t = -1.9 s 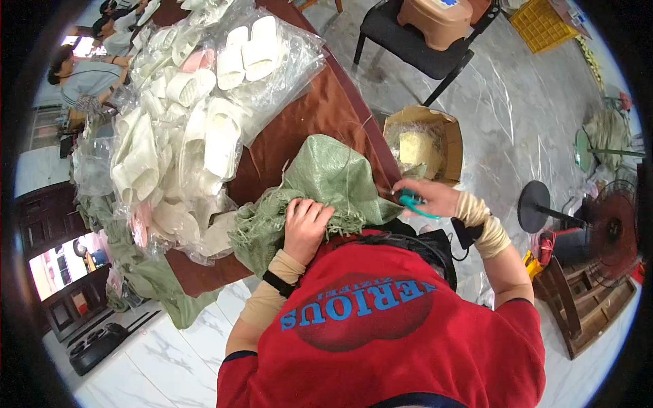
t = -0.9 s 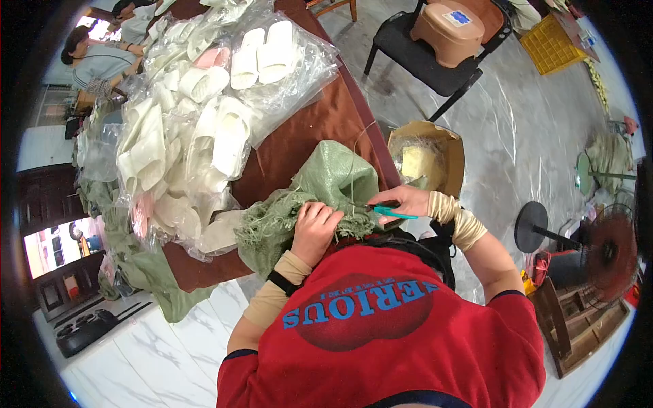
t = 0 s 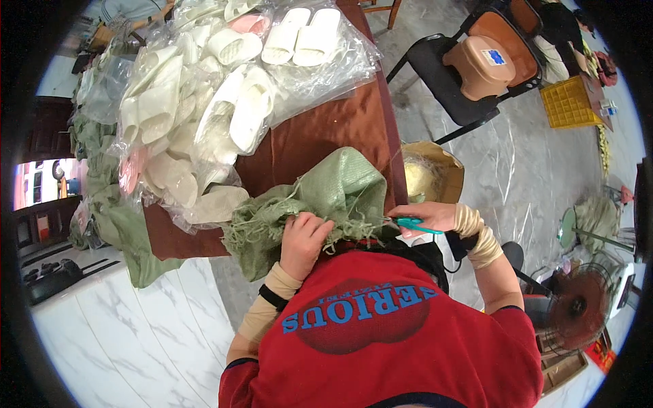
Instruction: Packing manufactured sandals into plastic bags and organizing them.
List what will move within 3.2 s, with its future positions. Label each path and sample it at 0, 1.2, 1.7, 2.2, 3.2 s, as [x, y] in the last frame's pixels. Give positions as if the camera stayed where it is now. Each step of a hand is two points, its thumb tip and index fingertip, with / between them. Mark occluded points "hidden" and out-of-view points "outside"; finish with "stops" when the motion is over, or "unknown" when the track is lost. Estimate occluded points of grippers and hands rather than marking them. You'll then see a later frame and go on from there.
teal-handled scissors: [410, 223] [320, 139] [339, 133] stops
frayed green woven sack: [311, 204] [275, 237] [257, 285] [218, 331] [137, 244]
left hand: [323, 234]/[330, 223] [271, 259]/[263, 254] [266, 307]/[248, 298] [253, 329]/[248, 320] [130, 285]/[131, 276]
right hand: [404, 238]/[391, 221] [326, 153]/[310, 129] [295, 269]/[282, 264] [211, 345]/[204, 337] [181, 250]/[174, 245]

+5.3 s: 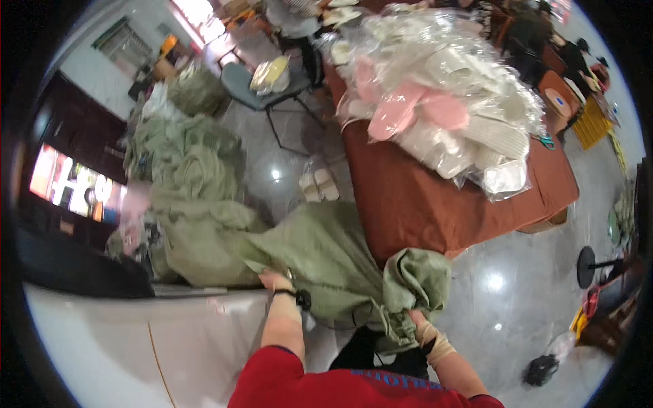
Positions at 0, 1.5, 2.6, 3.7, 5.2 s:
frayed green woven sack: [413, 288] [489, 311] [542, 263] [547, 299] [547, 299]
large green woven sack: [321, 260] [439, 348] [510, 310] [531, 306] [513, 294]
bunch of bagged white and pink sandals: hidden [438, 343] [504, 323] [538, 305] [515, 300]
left hand: [262, 266]/[260, 271] [379, 383]/[382, 386] [471, 356]/[466, 357] [475, 376]/[469, 375] [507, 347]/[498, 345]
right hand: [418, 309]/[407, 307] [495, 348]/[491, 341] [554, 288]/[551, 284] [573, 280]/[571, 276] [524, 292]/[529, 276]

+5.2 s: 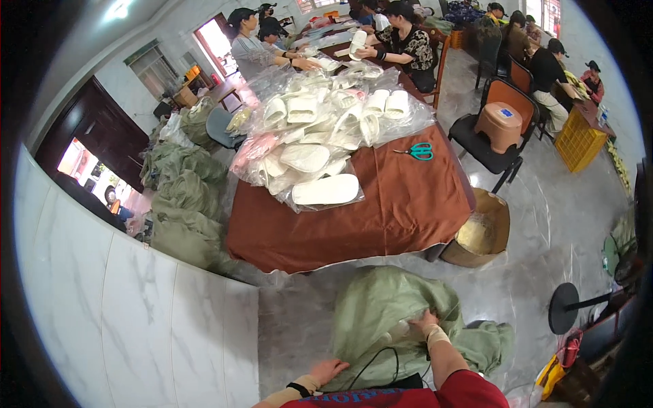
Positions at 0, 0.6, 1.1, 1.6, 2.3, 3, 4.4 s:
large green woven sack: [388, 321] [368, 312] [324, 296] [303, 311] [312, 318] [340, 303] [313, 332]
bunch of bagged white and pink sandals: [400, 330] [383, 323] [342, 301] [309, 304] [258, 224] [295, 51] hidden
left hand: [346, 369]/[342, 365] [309, 348]/[307, 341] [266, 329]/[264, 325] [239, 331]/[245, 333] [245, 327]/[250, 327] [257, 351]/[258, 354] [247, 374]/[251, 374]
right hand: [411, 323]/[427, 309] [396, 317]/[402, 308] [354, 299]/[360, 284] [322, 308]/[321, 294] [294, 212]/[285, 188] [306, 67]/[309, 62] [357, 344]/[357, 342]

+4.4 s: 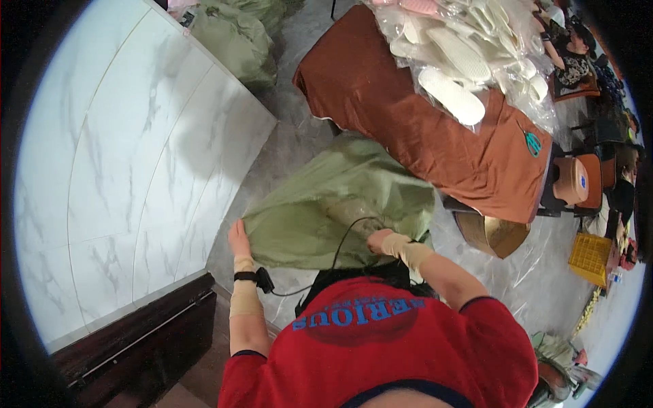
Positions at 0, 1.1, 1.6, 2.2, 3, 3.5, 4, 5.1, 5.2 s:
large green woven sack: [337, 204] [361, 198] [339, 206] [335, 210] [302, 212] [322, 199] [344, 188] [352, 202] [356, 199]
bunch of bagged white sandals: [355, 216] [397, 214] [366, 204] [365, 201] [367, 176] [472, 139] [507, 20] hidden hidden
left hand: [241, 218]/[241, 217] [253, 200]/[254, 200] [246, 211]/[247, 214] [245, 215]/[246, 219] [240, 209]/[242, 207] [275, 198]/[273, 186] [246, 233]/[240, 233] [249, 238]/[248, 242] [250, 222]/[252, 226]
right hand: [371, 243]/[369, 240] [416, 195]/[420, 187] [358, 197]/[374, 188] [356, 187]/[358, 182] [382, 201]/[382, 191] [465, 178]/[476, 167] [553, 30]/[551, 28] outside [515, 5]/[507, 1]

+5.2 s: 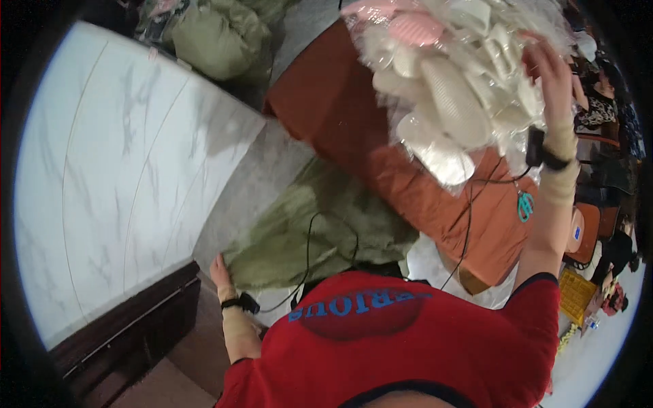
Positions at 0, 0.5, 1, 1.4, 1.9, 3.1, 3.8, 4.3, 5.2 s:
frayed green woven sack: hidden hidden hidden hidden [393, 312] [393, 312] [394, 306] [398, 310] [275, 216]
large green woven sack: [321, 230] [319, 230] [307, 222] [284, 223] [309, 188] [290, 187] [289, 197] stops
left hand: [218, 257]/[221, 258] [217, 253]/[218, 251] [231, 255]/[229, 250] [220, 243]/[226, 242] [236, 177]/[243, 172] [244, 227]/[234, 219] [293, 263]/[294, 258] [319, 286]/[324, 276] [157, 119]/[165, 110]
right hand: [526, 50]/[516, 40] [396, 239]/[400, 231] [362, 199]/[360, 195] [330, 167]/[329, 163] [375, 247]/[373, 241] [379, 317]/[377, 313] [370, 298]/[371, 295] [352, 288]/[353, 286] [404, 273]/[402, 263]

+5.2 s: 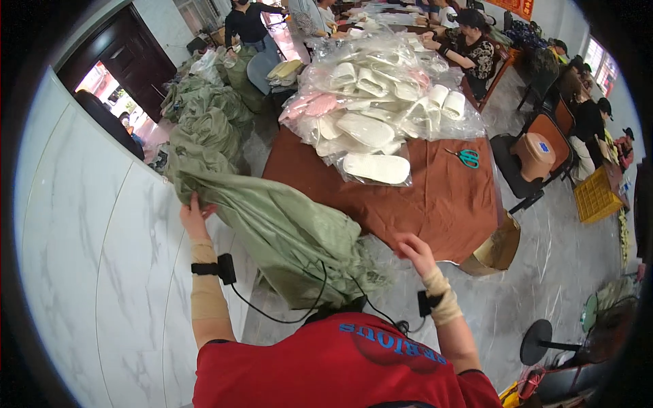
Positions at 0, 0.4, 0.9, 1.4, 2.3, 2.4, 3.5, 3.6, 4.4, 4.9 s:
frayed green woven sack: [286, 233] [277, 210] [299, 245] [335, 256] stops
left hand: [195, 194]/[198, 193] [218, 209]/[215, 211] [306, 263]/[293, 259] [322, 278]/[313, 275] [445, 281]/[442, 283] [465, 277]/[461, 279] [505, 252]/[500, 254] [508, 244]/[502, 245] [525, 263]/[520, 266] [539, 265]/[533, 271]
right hand: [402, 247]/[396, 242] [425, 293]/[422, 289] [427, 287]/[424, 281] [472, 314]/[474, 307] [536, 339]/[538, 334] [548, 334]/[550, 329] [581, 217]/[578, 212] [581, 212]/[578, 207] [549, 154]/[546, 152] [558, 140]/[557, 137]

